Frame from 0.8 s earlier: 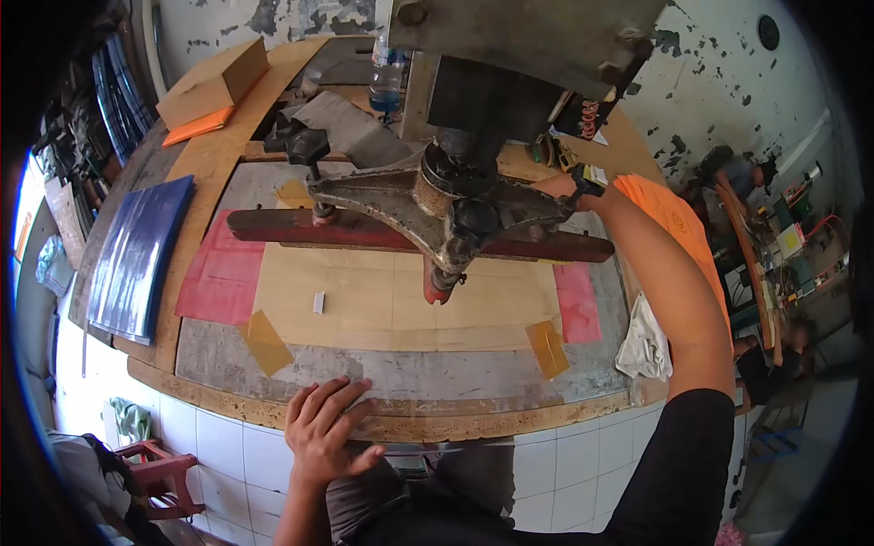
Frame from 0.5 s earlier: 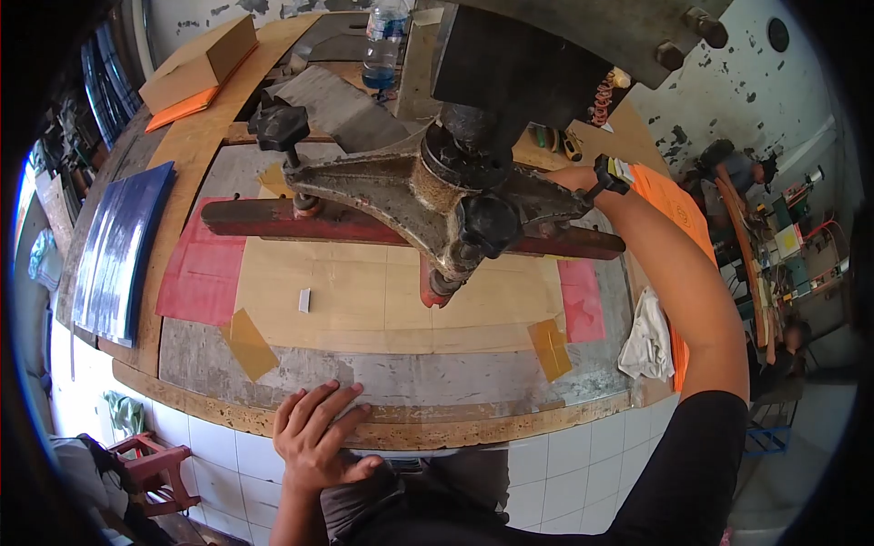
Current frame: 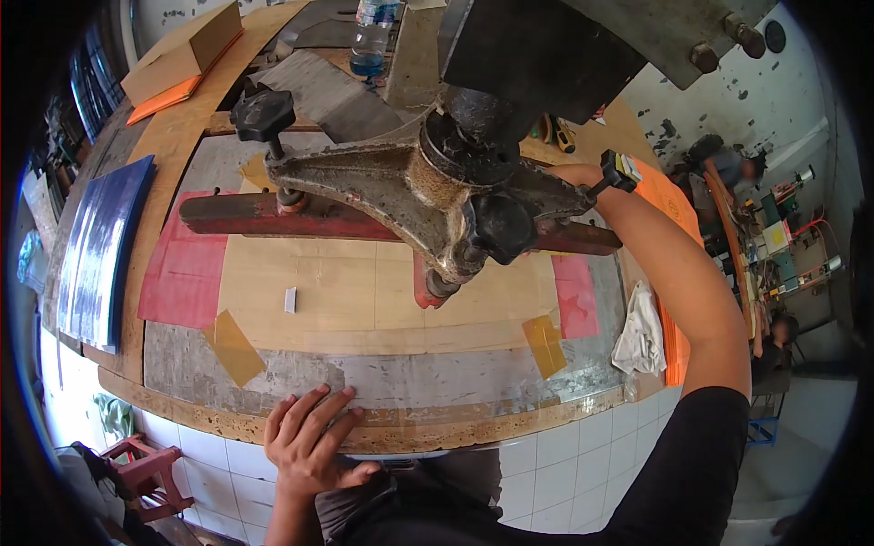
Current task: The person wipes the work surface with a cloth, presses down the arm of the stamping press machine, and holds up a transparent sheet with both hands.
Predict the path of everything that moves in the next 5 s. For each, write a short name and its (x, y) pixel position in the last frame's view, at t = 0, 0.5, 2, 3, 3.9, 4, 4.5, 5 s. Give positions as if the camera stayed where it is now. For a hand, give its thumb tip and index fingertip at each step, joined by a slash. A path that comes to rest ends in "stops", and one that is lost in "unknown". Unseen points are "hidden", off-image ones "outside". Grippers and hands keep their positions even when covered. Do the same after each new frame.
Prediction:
right hand: (522, 203)/(513, 206) (518, 203)/(511, 208) (531, 198)/(519, 203) (523, 194)/(518, 202) (514, 191)/(516, 200) (514, 193)/(516, 201) (512, 187)/(519, 193) (621, 258)/(622, 245)

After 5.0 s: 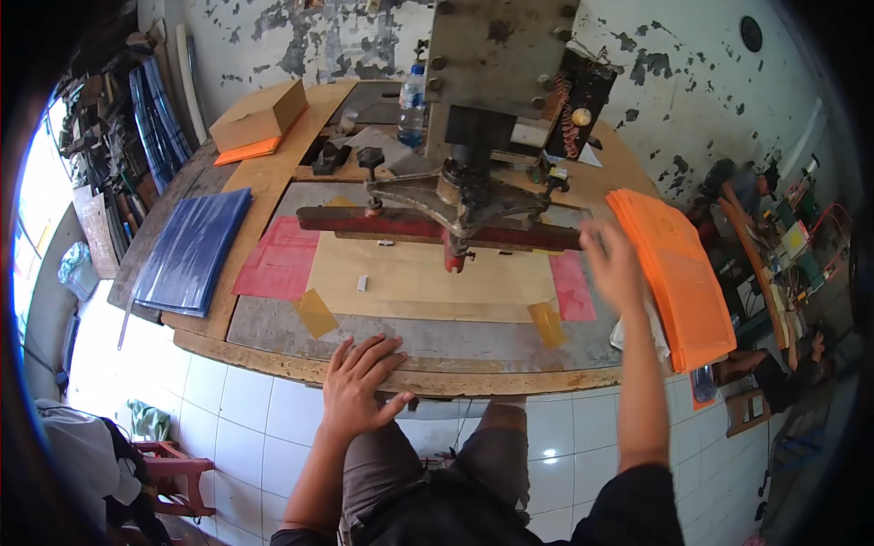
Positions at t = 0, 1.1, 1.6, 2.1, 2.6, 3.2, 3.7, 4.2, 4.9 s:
transparent plastic sheet: (457, 328) (457, 328) (457, 328) (458, 329) (458, 324) (458, 324) (512, 110) (501, 53) (495, 66)
left hand: (412, 392)/(400, 358) (384, 329)/(388, 303) (380, 326)/(382, 314) (381, 317)/(379, 309) (377, 316)/(371, 298) (371, 310)/(363, 303) (280, 73)/(276, 60) (276, 70)/(281, 12) (310, 62)/outside
right hand: (580, 238)/(583, 232) (526, 344)/(534, 309) (526, 345)/(539, 299) (532, 348)/(533, 324) (543, 339)/(551, 304) (542, 343)/(547, 313) (674, 193)/(697, 143) (678, 136)/(712, 97) (651, 131)/(676, 97)

